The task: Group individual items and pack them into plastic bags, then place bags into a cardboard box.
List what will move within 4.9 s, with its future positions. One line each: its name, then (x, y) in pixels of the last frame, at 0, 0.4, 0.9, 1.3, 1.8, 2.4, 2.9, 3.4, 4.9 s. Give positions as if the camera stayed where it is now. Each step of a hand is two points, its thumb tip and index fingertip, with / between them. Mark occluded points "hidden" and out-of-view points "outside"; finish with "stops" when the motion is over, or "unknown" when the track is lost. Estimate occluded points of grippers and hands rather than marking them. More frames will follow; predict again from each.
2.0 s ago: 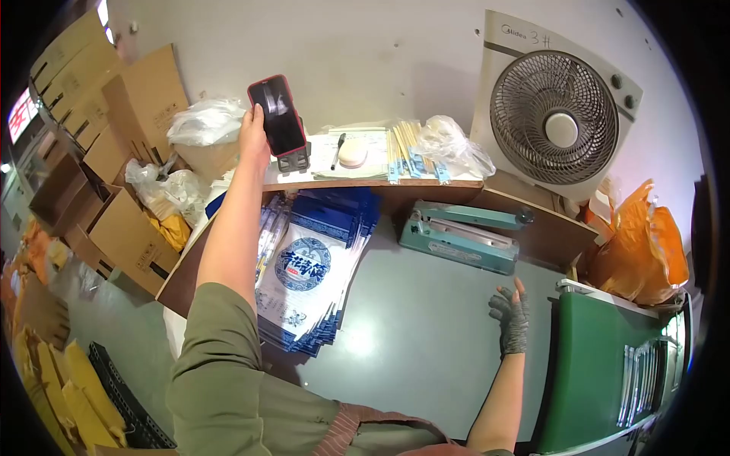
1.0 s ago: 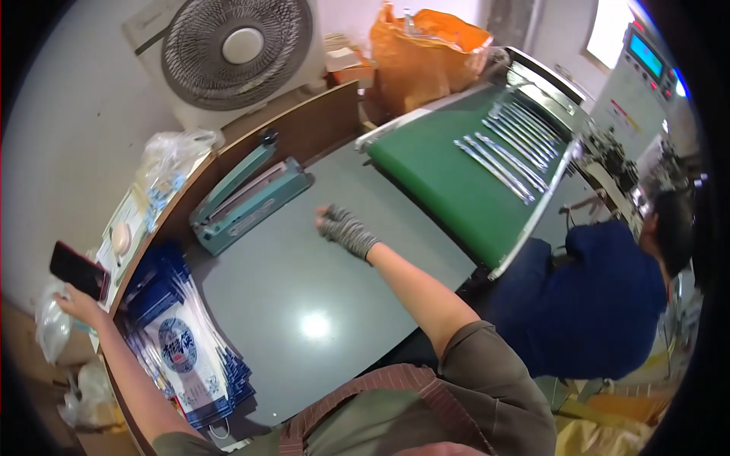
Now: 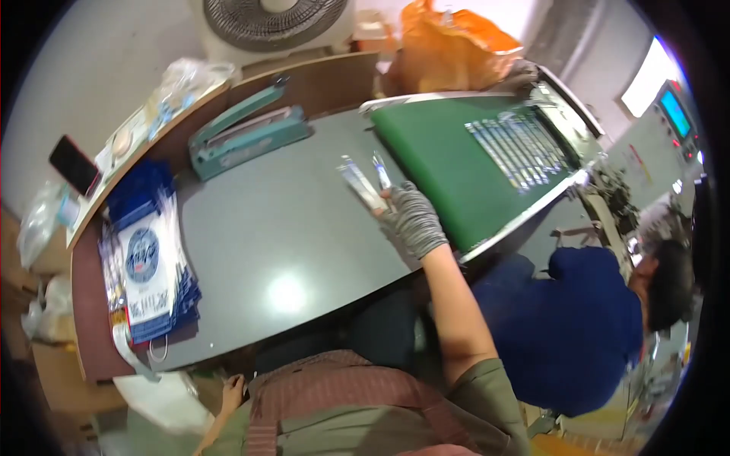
wrapped chopstick pair: hidden (226, 271) (226, 271) (229, 267) (256, 238) (266, 238) stops
wrapped chopstick pair: hidden (283, 240) (264, 235) (292, 232) stops
wrapped chopstick pair: hidden (290, 213) (253, 224) (316, 237) stops
wrapped chopstick pair: (384, 180) (342, 185) (333, 212) stops
left hand: (245, 374)/(245, 372) (285, 416)/(282, 415) (294, 419)/(289, 414) (252, 287)/(236, 265) (300, 266)/(285, 243) (293, 267)/(279, 243) (291, 268)/(278, 243) stops
right hand: (383, 210)/(390, 198) (345, 222)/(343, 201) (278, 241)/(273, 224) (390, 195)/(393, 181) (441, 194)/(448, 189) (439, 186)/(448, 182) (437, 180)/(446, 174) (432, 194)/(439, 185) (450, 177)/(455, 171)

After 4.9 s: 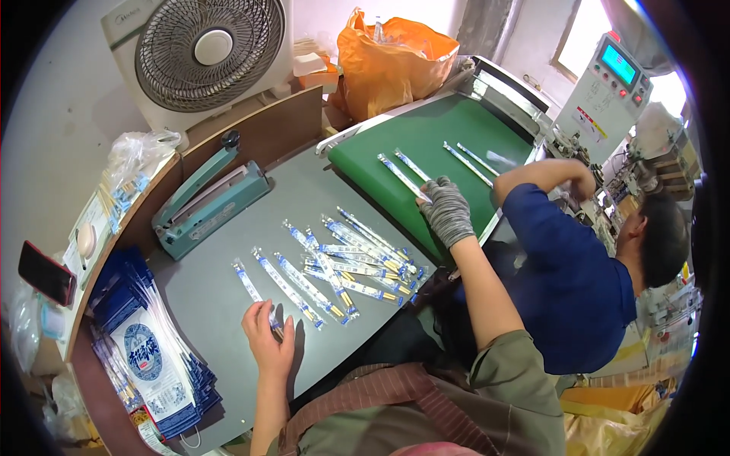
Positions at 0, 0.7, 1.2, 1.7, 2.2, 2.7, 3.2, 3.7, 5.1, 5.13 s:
bundle of wrapped chopsticks: (359, 260) (359, 260) (359, 260) (359, 260) (359, 260) (345, 263) (273, 306) (263, 308) stops
wrapped chopstick pair: (481, 162) (481, 162) (481, 162) (481, 162) (472, 180) hidden hidden hidden hidden hidden
small handful of wrapped chopsticks: hidden hidden hidden hidden hidden hidden (115, 380) (101, 356) (290, 300) (295, 301)
left hand: (288, 322)/(269, 303) (283, 322)/(267, 304) (280, 320)/(263, 305) (274, 321)/(261, 305) (275, 322)/(260, 306) (279, 318)/(265, 301) (255, 312)/(233, 294) (112, 368)/(108, 368) (288, 316)/(304, 315) (289, 317)/(305, 316)
right hand: (422, 197)/(425, 189) (416, 211)/(418, 202) (468, 203)/(471, 196) (453, 199)/(460, 196) (464, 192)/(467, 183) (371, 248)/(375, 223) (311, 289)/(301, 268) (325, 266)/(321, 254) (293, 284)/(294, 290) (290, 290)/(292, 295)

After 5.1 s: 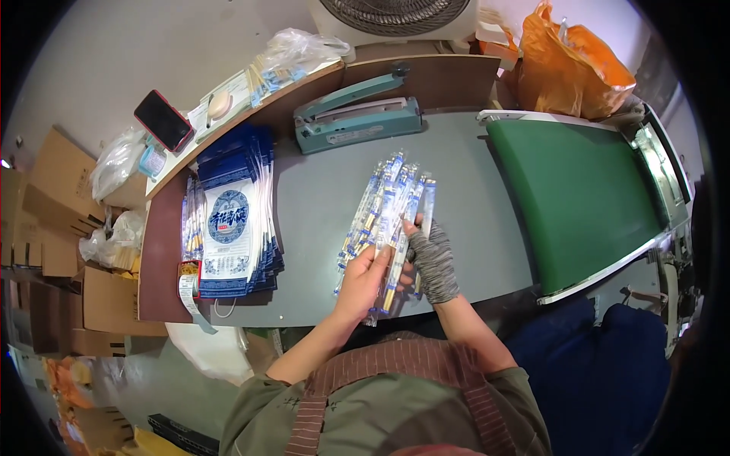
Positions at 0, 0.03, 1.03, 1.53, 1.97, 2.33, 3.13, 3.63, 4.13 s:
bundle of wrapped chopsticks: (367, 217) (367, 217) (367, 217) (367, 217) (367, 217) (367, 217) (403, 223) (407, 140) (418, 198)
small handful of wrapped chopsticks: (396, 234) (399, 237) (442, 236) (465, 240) (464, 242) (464, 243) hidden hidden hidden
left hand: (385, 247)/(399, 255) (385, 249)/(399, 256) (269, 233)/(271, 233) (201, 210)/(200, 213) (198, 218)/(191, 216) (189, 214)/(182, 214) (395, 191)/(387, 183) (413, 214)/(357, 144) (420, 233)/(421, 204)
right hand: (406, 222)/(403, 228) (400, 225)/(399, 232) (431, 209)/(427, 212) (475, 204)/(469, 213) (472, 208)/(464, 215) (475, 208)/(467, 216) (413, 195)/(422, 187) (387, 198)/(411, 133) (393, 225)/(415, 163)

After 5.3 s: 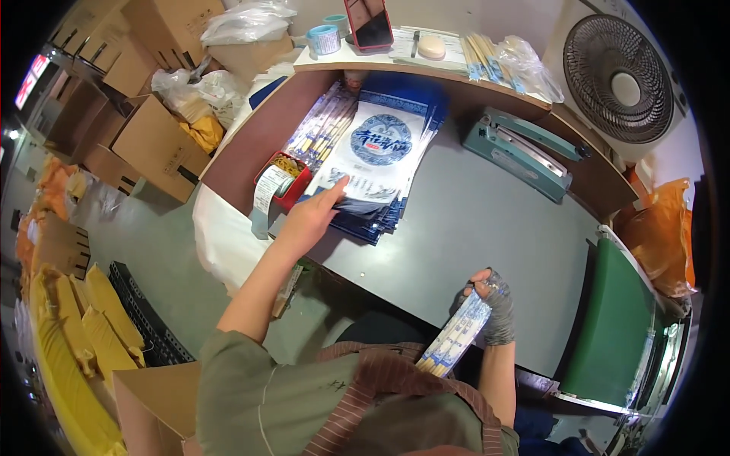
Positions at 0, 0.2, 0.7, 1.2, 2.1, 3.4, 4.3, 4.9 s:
blue and white printed plastic bag: (376, 150) (379, 149) (353, 157) (346, 163) (462, 219) (455, 219) (463, 264) (530, 167)
bundle of wrapped chopsticks: (456, 333) (461, 337) (457, 339) (456, 342) (429, 325) (453, 333) (444, 340) (561, 200)
left hand: (331, 220)/(345, 188) (335, 226)/(356, 203) (340, 200)/(327, 198) (360, 185)/(342, 190) (450, 266)/(458, 255) (447, 288)/(444, 283) (437, 334)/(436, 334) (534, 130)/(527, 129)
right hand: (480, 283)/(476, 278) (489, 287)/(484, 284) (488, 293)/(485, 289) (491, 298)/(485, 293) (470, 281)/(465, 278) (481, 282)/(476, 279) (436, 355)/(454, 322) (580, 184)/(581, 162)

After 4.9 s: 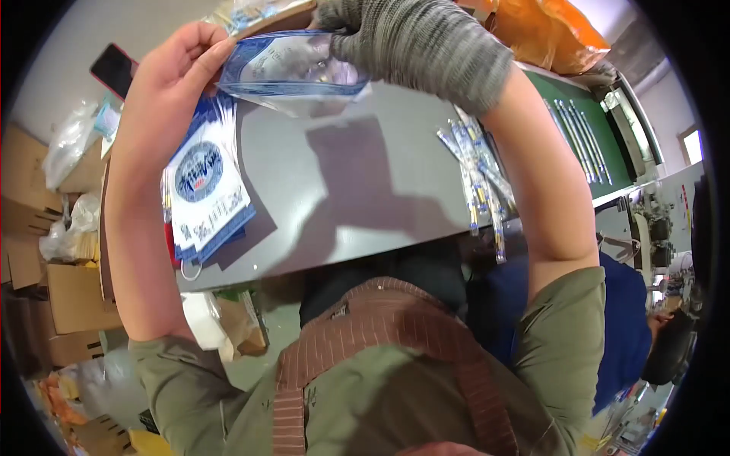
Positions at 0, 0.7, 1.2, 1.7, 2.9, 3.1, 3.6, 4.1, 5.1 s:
blue and white printed plastic bag: (297, 71) (313, 130) (281, 162) stops
joined strip of chopstick wrappers: hidden hidden (443, 66) (446, 14) (484, 282) (501, 286) hidden hidden hidden
wrapped chopstick pair: hidden hidden hidden hidden (401, 205) (398, 195) (399, 164) (385, 151) hidden
pile of wrapped chopsticks: (479, 177) (479, 177) (479, 177) (479, 177) (479, 177) (479, 177) (479, 177) (417, 167) (409, 160)
left hand: (218, 56)/(219, 59) (301, 190)/(308, 178) (392, 202)/(381, 165) (385, 76)/(346, 41) (480, 263)/(489, 252) (434, 230)/(440, 204) (399, 181)/(406, 158) (399, 175)/(385, 145) (393, 153)/(365, 116)
right hand: (317, 42)/(307, 24) (406, 130)/(397, 118) (434, 61)/(442, 61) outside (481, 288)/(499, 271) (509, 280)/(515, 274) (453, 203)/(466, 183) (421, 171)/(442, 136) (446, 145)/(460, 119)

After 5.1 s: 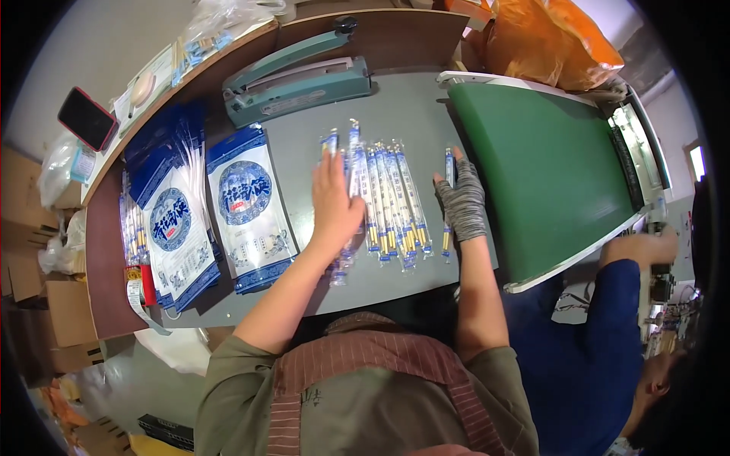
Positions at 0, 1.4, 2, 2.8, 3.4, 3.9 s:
pile of wrapped chopsticks: (388, 199) (410, 204) (401, 200) (375, 196) (367, 195) (358, 194)
left hand: (370, 192)/(340, 151) (352, 199)/(357, 169) (346, 196)/(341, 169) (324, 197)/(317, 171) (325, 198)/(311, 170) (302, 200)/(290, 171)
right hand: (432, 180)/(451, 148) (407, 193)/(415, 160) (380, 194)/(403, 151) (348, 182)/(378, 139) (339, 176)/(370, 134) (330, 183)/(360, 136)

